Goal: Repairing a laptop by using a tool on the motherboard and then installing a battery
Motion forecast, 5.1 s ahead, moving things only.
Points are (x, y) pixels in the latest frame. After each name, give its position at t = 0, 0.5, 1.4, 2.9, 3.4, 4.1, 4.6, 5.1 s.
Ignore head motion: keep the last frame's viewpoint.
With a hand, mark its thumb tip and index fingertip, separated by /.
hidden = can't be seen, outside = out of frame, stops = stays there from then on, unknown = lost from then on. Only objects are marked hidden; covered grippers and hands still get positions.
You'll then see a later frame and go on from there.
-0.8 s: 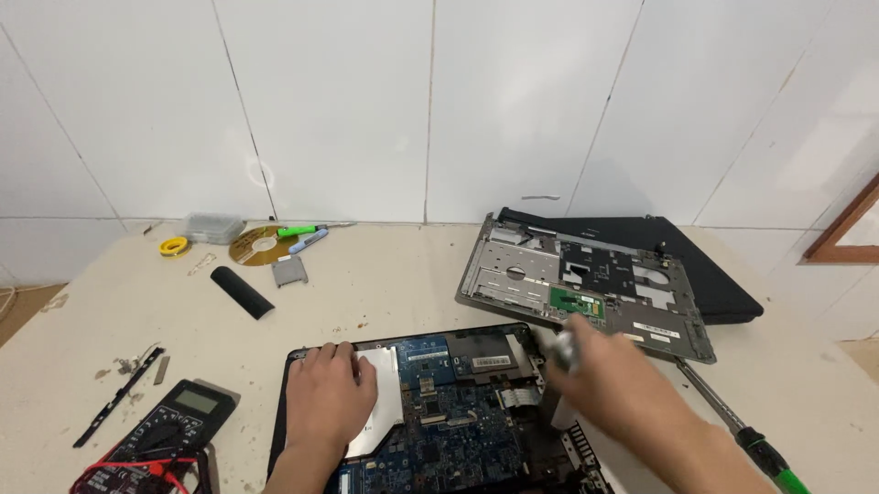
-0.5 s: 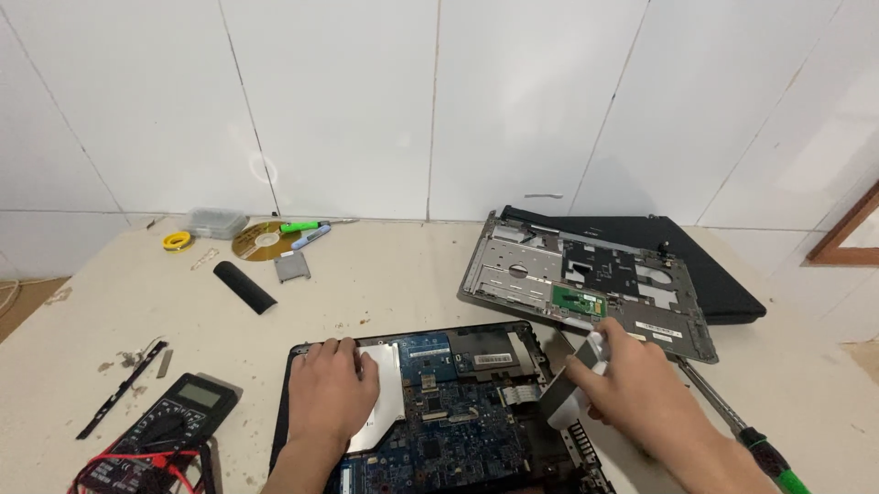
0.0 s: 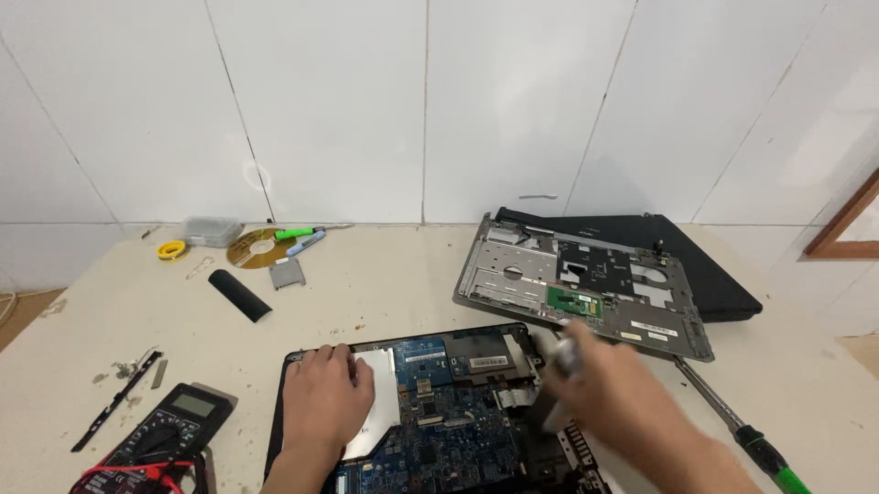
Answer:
gray and white cleaning brush: (555, 386) (545, 393) (575, 387) (564, 421) (564, 432) (558, 426) (533, 406) (496, 404)
right hand: (529, 367)/(553, 371) (533, 371)/(556, 372) (539, 360)/(568, 367) (557, 402)/(575, 397) (556, 420)/(572, 400) (549, 403)/(575, 406) (511, 398)/(528, 396) (477, 413)/(498, 423)

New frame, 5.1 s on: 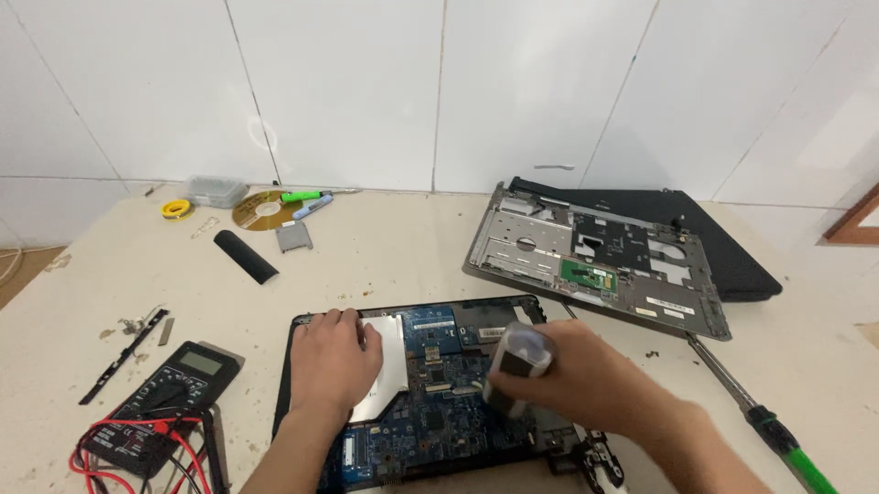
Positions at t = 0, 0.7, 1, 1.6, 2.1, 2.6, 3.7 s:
gray and white cleaning brush: (515, 370) (514, 344) (520, 350) (520, 332) (476, 310) (487, 304) (501, 301)
right hand: (495, 379)/(516, 390) (492, 357)/(515, 366) (497, 351)/(521, 355) (496, 337)/(519, 344) (461, 306)/(469, 311) (473, 297)/(483, 305) (483, 297)/(489, 317)

